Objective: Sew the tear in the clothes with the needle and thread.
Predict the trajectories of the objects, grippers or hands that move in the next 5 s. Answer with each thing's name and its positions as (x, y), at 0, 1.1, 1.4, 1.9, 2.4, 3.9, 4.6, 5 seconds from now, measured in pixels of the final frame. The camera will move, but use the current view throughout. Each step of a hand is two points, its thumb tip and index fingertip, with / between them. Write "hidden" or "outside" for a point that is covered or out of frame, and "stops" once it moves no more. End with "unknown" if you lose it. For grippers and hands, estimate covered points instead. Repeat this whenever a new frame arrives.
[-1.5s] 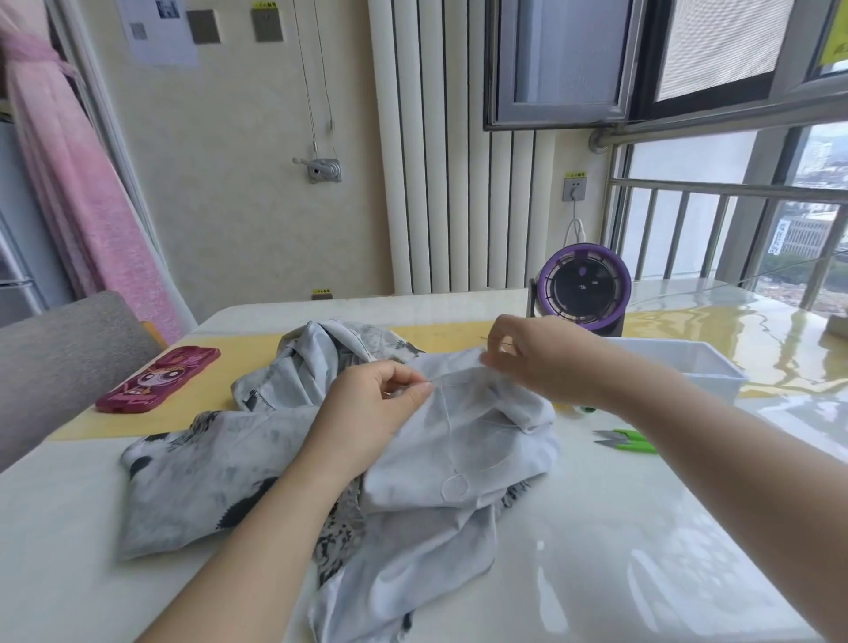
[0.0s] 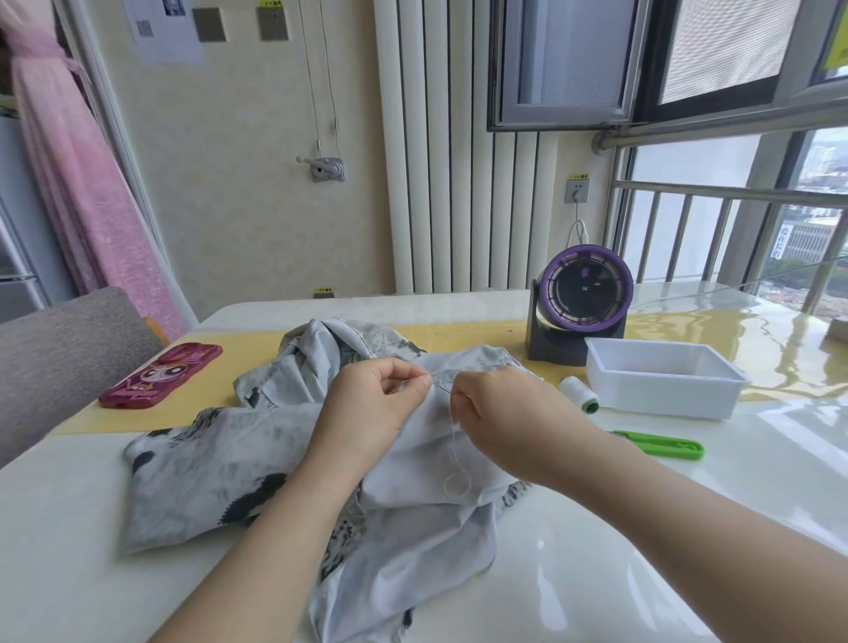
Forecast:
sewing needle with white thread: (444, 390) (435, 349) (432, 348) (491, 287) (524, 247) (461, 374) (469, 391) (468, 392)
left hand: (430, 375)/(431, 379) (429, 362)/(435, 363) (434, 365)/(435, 365) (431, 370)/(434, 372) (430, 369)/(432, 369) (450, 402)/(457, 402) (446, 402)/(447, 404) (446, 401)/(448, 402)
right hand: (456, 380)/(455, 401) (433, 390)/(443, 383) (464, 339)/(471, 361) (476, 283)/(476, 289) (512, 256)/(514, 262) (471, 374)/(482, 378) (477, 373)/(463, 390) (477, 377)/(463, 393)

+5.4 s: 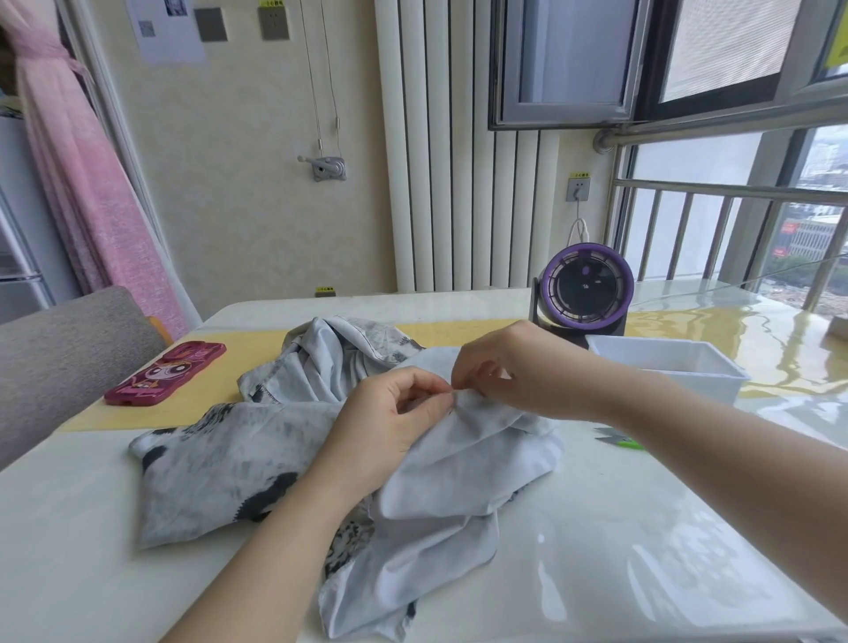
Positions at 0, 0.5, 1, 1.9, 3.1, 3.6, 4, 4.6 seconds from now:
sewing needle with white thread: (454, 390) (448, 379) (469, 316) (496, 262) (455, 355) (467, 350) (489, 358) (448, 395)
left hand: (450, 397)/(457, 396) (444, 382)/(449, 383) (428, 378)/(431, 378) (425, 379)/(430, 380) (430, 374)/(435, 376) (436, 380)/(440, 379) (435, 390)/(440, 383) (438, 389)/(435, 388)
right hand: (474, 374)/(450, 386) (452, 366)/(454, 374) (462, 332)/(483, 330) (486, 263)/(498, 271) (434, 385)/(449, 399) (458, 375)/(453, 359) (487, 379)/(497, 377) (467, 397)/(465, 421)

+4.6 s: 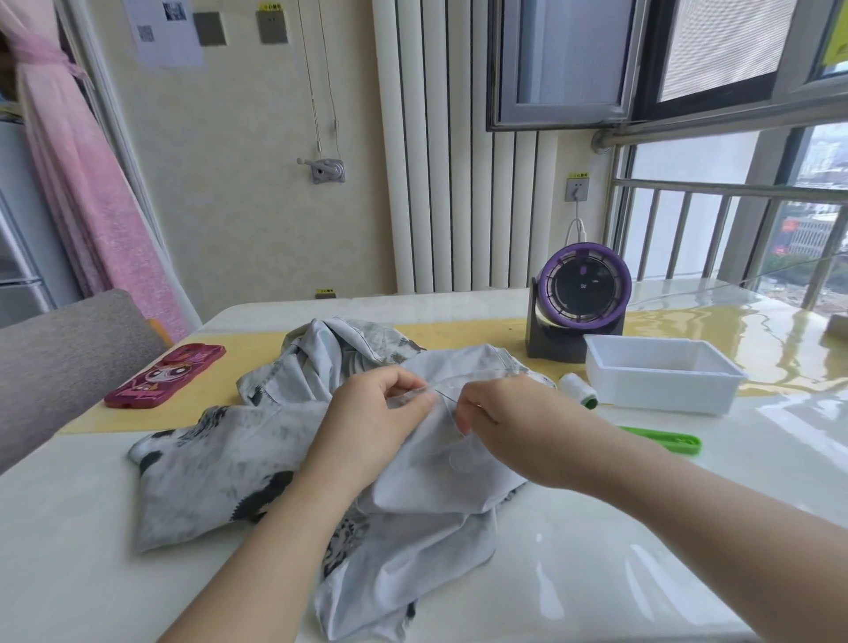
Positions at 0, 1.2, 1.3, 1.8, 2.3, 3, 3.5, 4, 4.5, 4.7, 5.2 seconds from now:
grey patterned garment: (398, 457) (403, 458) (399, 457) (395, 458) (397, 459) (391, 459) (387, 460) (391, 460) (377, 456) stops
sewing needle with white thread: (445, 395) (431, 383) (426, 379) (413, 366) (430, 350) (511, 293) (500, 296) (447, 317) (532, 314) (552, 270) (526, 283)
left hand: (436, 390)/(433, 389) (426, 380)/(428, 382) (417, 378)/(419, 377) (420, 376)/(418, 377) (432, 383)/(432, 384) (425, 378)/(424, 378) (426, 374)/(422, 377) (430, 379)/(429, 380) (385, 375)/(387, 378) (390, 377)/(391, 380) (397, 375)/(398, 379)
right hand: (465, 397)/(463, 421) (442, 381)/(431, 383) (445, 380)/(435, 381) (436, 350)/(436, 350) (420, 359)/(430, 372) (508, 298)/(514, 304) (508, 310)/(503, 316) (462, 321)/(459, 325) (537, 320)/(529, 328) (544, 281)/(556, 286) (537, 290)/(532, 296)

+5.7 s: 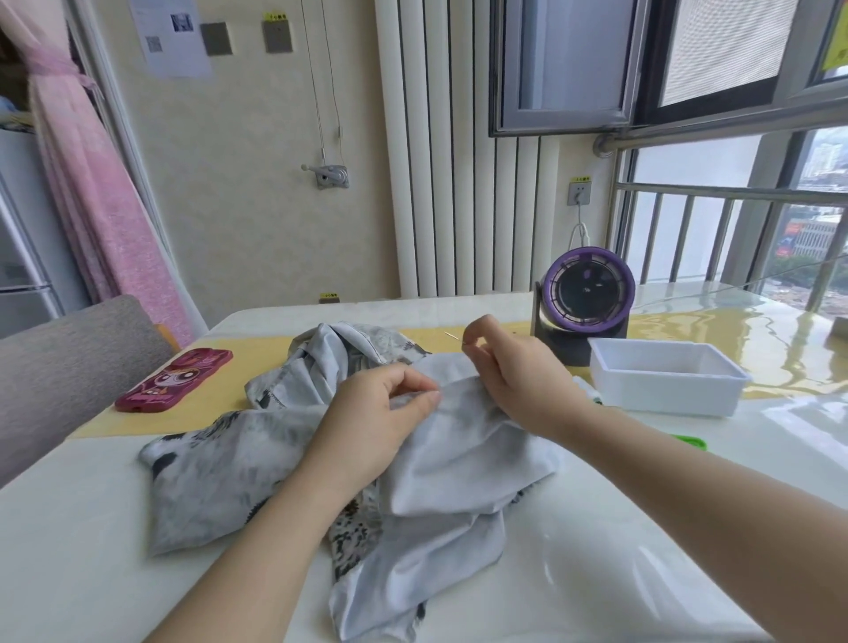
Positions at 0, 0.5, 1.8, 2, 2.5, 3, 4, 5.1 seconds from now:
sewing needle with white thread: (456, 338) (465, 382) (460, 400) (446, 394) (441, 373) (527, 229) (477, 288) (462, 336)
left hand: (438, 391)/(440, 389) (447, 396)/(451, 396) (453, 415)/(454, 413) (445, 407)/(450, 402) (438, 382)/(440, 381) (412, 372)/(414, 376) (416, 380)/(417, 382) (420, 359)/(426, 358)
right hand: (466, 344)/(465, 342) (473, 368)/(467, 375) (488, 390)/(459, 404) (454, 387)/(439, 391) (437, 371)/(446, 374) (511, 241)/(535, 246) (441, 303)/(475, 316) (439, 354)/(443, 352)

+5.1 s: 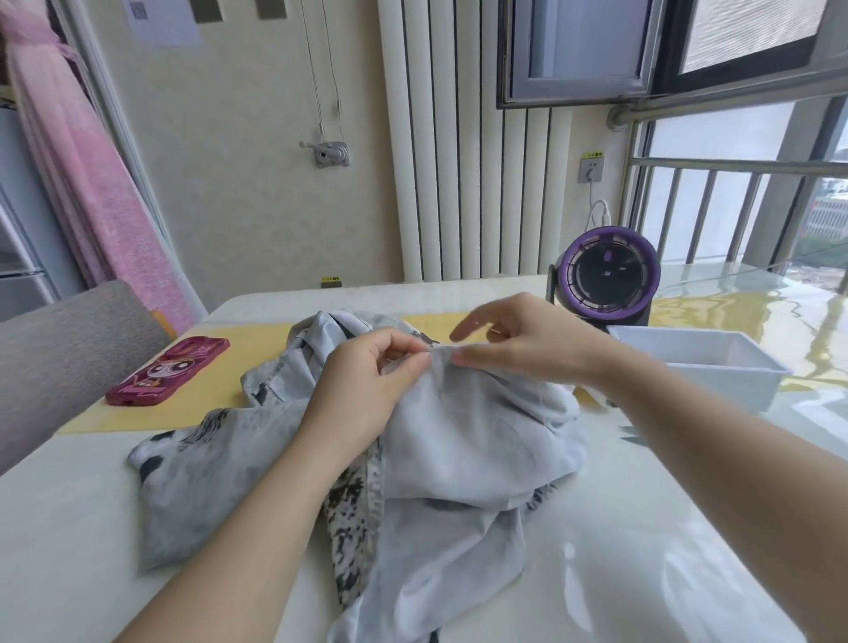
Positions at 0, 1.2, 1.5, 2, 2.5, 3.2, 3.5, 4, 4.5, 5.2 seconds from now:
grey patterned garment: (395, 464) (399, 434) (398, 418) (402, 427) (395, 423) (393, 424) (404, 422) (398, 422) (397, 423) (403, 418)
sewing needle with white thread: (474, 327) (508, 290) (460, 266) (478, 301) (448, 325) (448, 327) (452, 330) (434, 320) (427, 309) (450, 304)
left hand: (428, 353)/(434, 352) (435, 321)/(434, 324) (437, 301)/(439, 307) (451, 332)/(454, 339) (434, 319)/(438, 327) (435, 319)/(438, 323) (450, 318)/(450, 324) (422, 309)/(428, 309) (418, 309)/(424, 309) (445, 313)/(449, 311)
right hand: (449, 347)/(453, 345) (488, 309)/(514, 309) (442, 293)/(445, 281) (469, 325)/(479, 329) (468, 329)/(468, 352) (465, 328)/(467, 351) (464, 330)/(464, 353) (432, 333)/(436, 330) (441, 364)/(431, 348) (457, 286)/(463, 308)

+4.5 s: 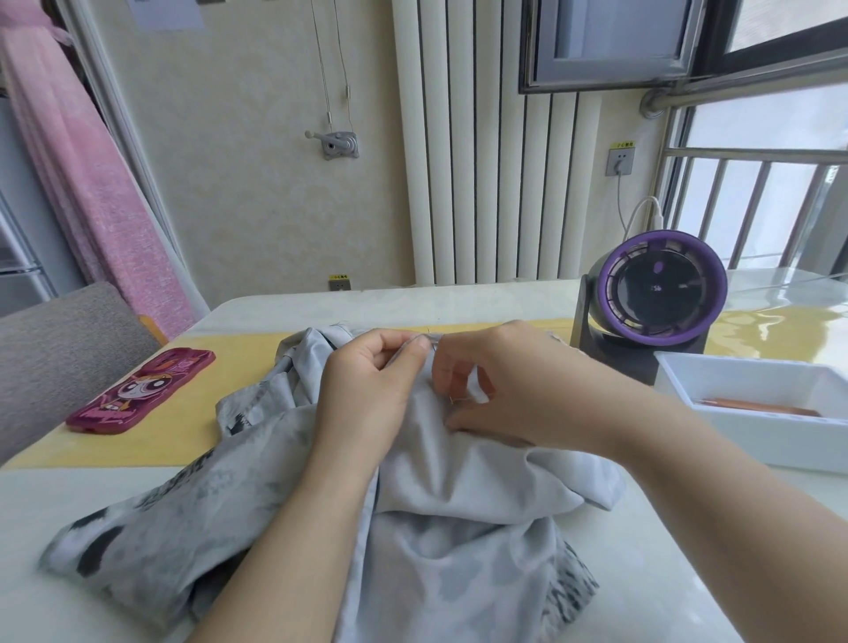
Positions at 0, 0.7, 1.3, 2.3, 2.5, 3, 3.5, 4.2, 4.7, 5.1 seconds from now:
sewing needle with white thread: (432, 342) (462, 335) (515, 298) (514, 257) (535, 251) (480, 296) (488, 328) (474, 352) (468, 356) (459, 349)
left hand: (422, 336)/(429, 338) (455, 345)/(461, 344) (445, 344)/(455, 346) (435, 346)/(449, 354) (439, 348)/(450, 354) (434, 341)/(442, 344) (454, 363)/(457, 364) (453, 358)/(460, 362) (453, 360)/(461, 364) (449, 355)/(459, 357)
right hand: (448, 415)/(436, 395) (471, 312)/(479, 340) (517, 260)/(510, 291) (511, 266)/(508, 284) (529, 260)/(527, 274) (486, 301)/(498, 316) (494, 324)/(492, 336) (500, 342)/(472, 358) (493, 344)/(467, 359) (479, 329)/(449, 325)

